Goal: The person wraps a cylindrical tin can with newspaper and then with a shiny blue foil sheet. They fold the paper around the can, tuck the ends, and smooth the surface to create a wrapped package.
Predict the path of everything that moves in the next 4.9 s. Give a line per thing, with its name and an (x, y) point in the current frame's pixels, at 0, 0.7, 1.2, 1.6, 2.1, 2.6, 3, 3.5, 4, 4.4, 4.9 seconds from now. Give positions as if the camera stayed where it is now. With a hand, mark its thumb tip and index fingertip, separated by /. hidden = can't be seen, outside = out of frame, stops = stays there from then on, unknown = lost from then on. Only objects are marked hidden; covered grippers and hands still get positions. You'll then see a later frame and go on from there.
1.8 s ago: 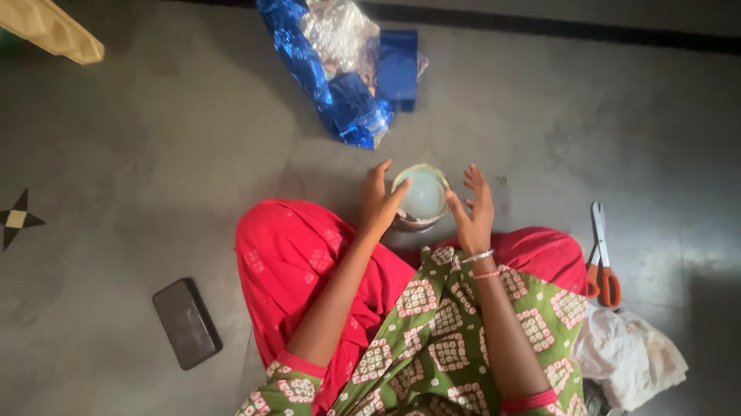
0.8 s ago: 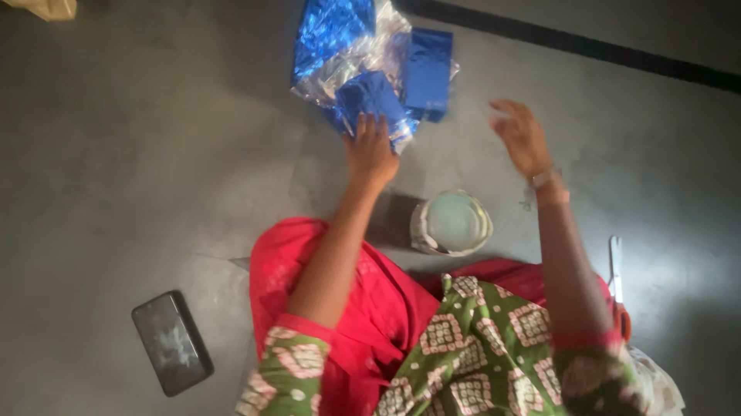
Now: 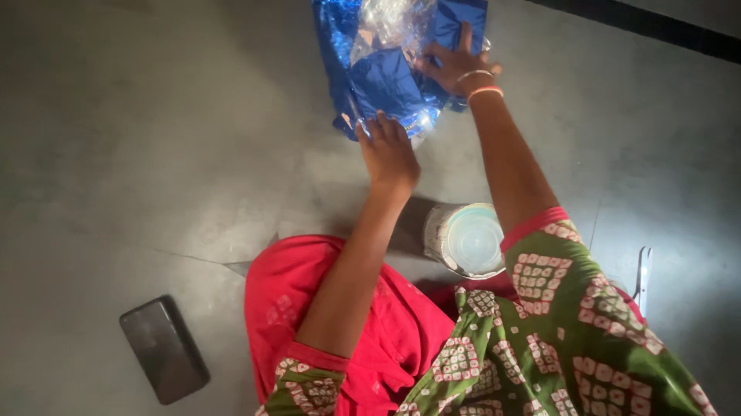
newspaper-wrapped tin can: (465, 239) (465, 239) (465, 239) (465, 239) (465, 239) (465, 239) (465, 239) (473, 257) (522, 249) (479, 248) (462, 245)
blue and silver foil sheet: (382, 44) (418, 42) (420, 31) (415, 36) (458, 30) (485, 57) (461, 82) (440, 100) (437, 127) (470, 154) (484, 148)
long blue foil-wrapped box: (460, 40) (636, 166) (643, 192) stops
square blue foil-wrapped box: (384, 81) (384, 81) (384, 81) (365, 72) (521, 35) (602, 95) (593, 149) stops
left hand: (403, 149)/(392, 118) (422, 132)/(409, 96) (425, 130)/(410, 111) (432, 138)/(416, 126) (450, 138)/(433, 129) (434, 149)/(431, 132) (404, 156)/(408, 120) (378, 164)/(373, 130) (364, 204)/(366, 184) (374, 210)/(378, 203) (381, 178)/(408, 160)
right hand: (420, 65)/(428, 50) (643, 122)/(664, 130) (455, 65)/(477, 22) (389, 89)/(397, 32) (519, 40)/outside (574, 105)/(616, 73) (433, 285)/(465, 245) (467, 270)/(509, 259) (574, 262)/(564, 250) (526, 247)/(521, 233) (505, 241)/(499, 232)

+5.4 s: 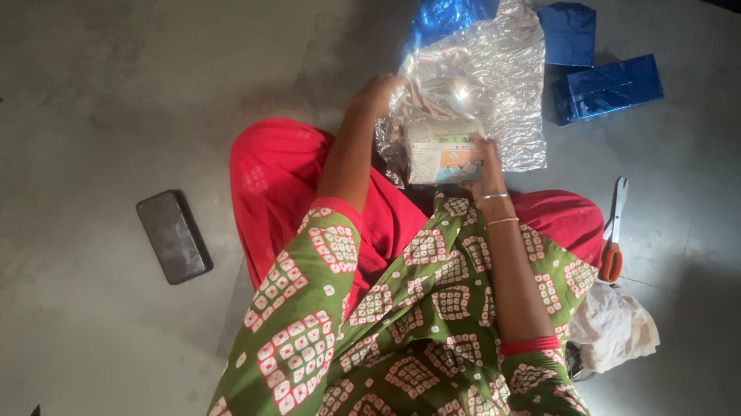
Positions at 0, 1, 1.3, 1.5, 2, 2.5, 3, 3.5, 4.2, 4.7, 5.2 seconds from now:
newspaper-wrapped tin can: (443, 151) (445, 146) (440, 133) (439, 133) (441, 132) (438, 126) (439, 130) (443, 129) (442, 141) (439, 157) (439, 157)
blue and silver foil sheet: (465, 83) (464, 86) (465, 93) (462, 92) (466, 91) (468, 88) (475, 89) (478, 91) (475, 94) (470, 98) (462, 101)
left hand: (381, 103)/(406, 80) (433, 179)/(457, 112) (427, 152)/(435, 101) (426, 147)/(429, 97) (430, 145)/(431, 95) (432, 158)/(435, 126) (414, 179)/(443, 135) (419, 152)/(430, 140) (419, 166)/(440, 131) (435, 143)/(433, 126) (382, 116)/(378, 96)
right hand: (479, 139)/(475, 138) (478, 129)/(474, 132) (480, 149)/(483, 147) (473, 175)/(473, 159) (457, 169)/(473, 153) (457, 160)/(474, 156) (464, 161)/(476, 156) (462, 162)/(476, 149) (452, 174)/(463, 169) (452, 181)/(463, 175) (455, 179)/(464, 173)

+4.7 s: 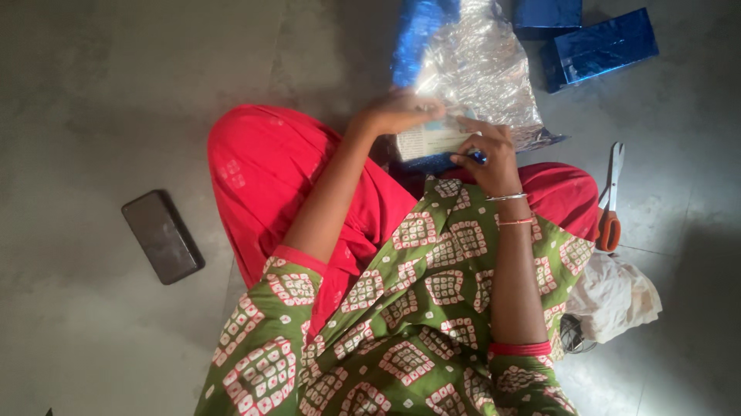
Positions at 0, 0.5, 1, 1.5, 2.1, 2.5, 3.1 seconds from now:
newspaper-wrapped tin can: (438, 135) (437, 136) (438, 138) (437, 134) (436, 134) (427, 127) (426, 109)
blue and silver foil sheet: (467, 69) (461, 72) (460, 74) (468, 82) (450, 74) (444, 66) (441, 74)
left hand: (434, 120)/(431, 101) (377, 93)/(372, 73) (373, 72)/(366, 52) (423, 87)/(427, 84) (409, 82)/(408, 50) (408, 76)/(422, 30) (443, 72)/(453, 33)
right hand: (453, 160)/(464, 154) (456, 158)/(465, 152) (456, 161)/(465, 154) (458, 159)/(469, 153) (457, 163)/(467, 156) (446, 159)/(459, 153) (423, 158)/(437, 116)

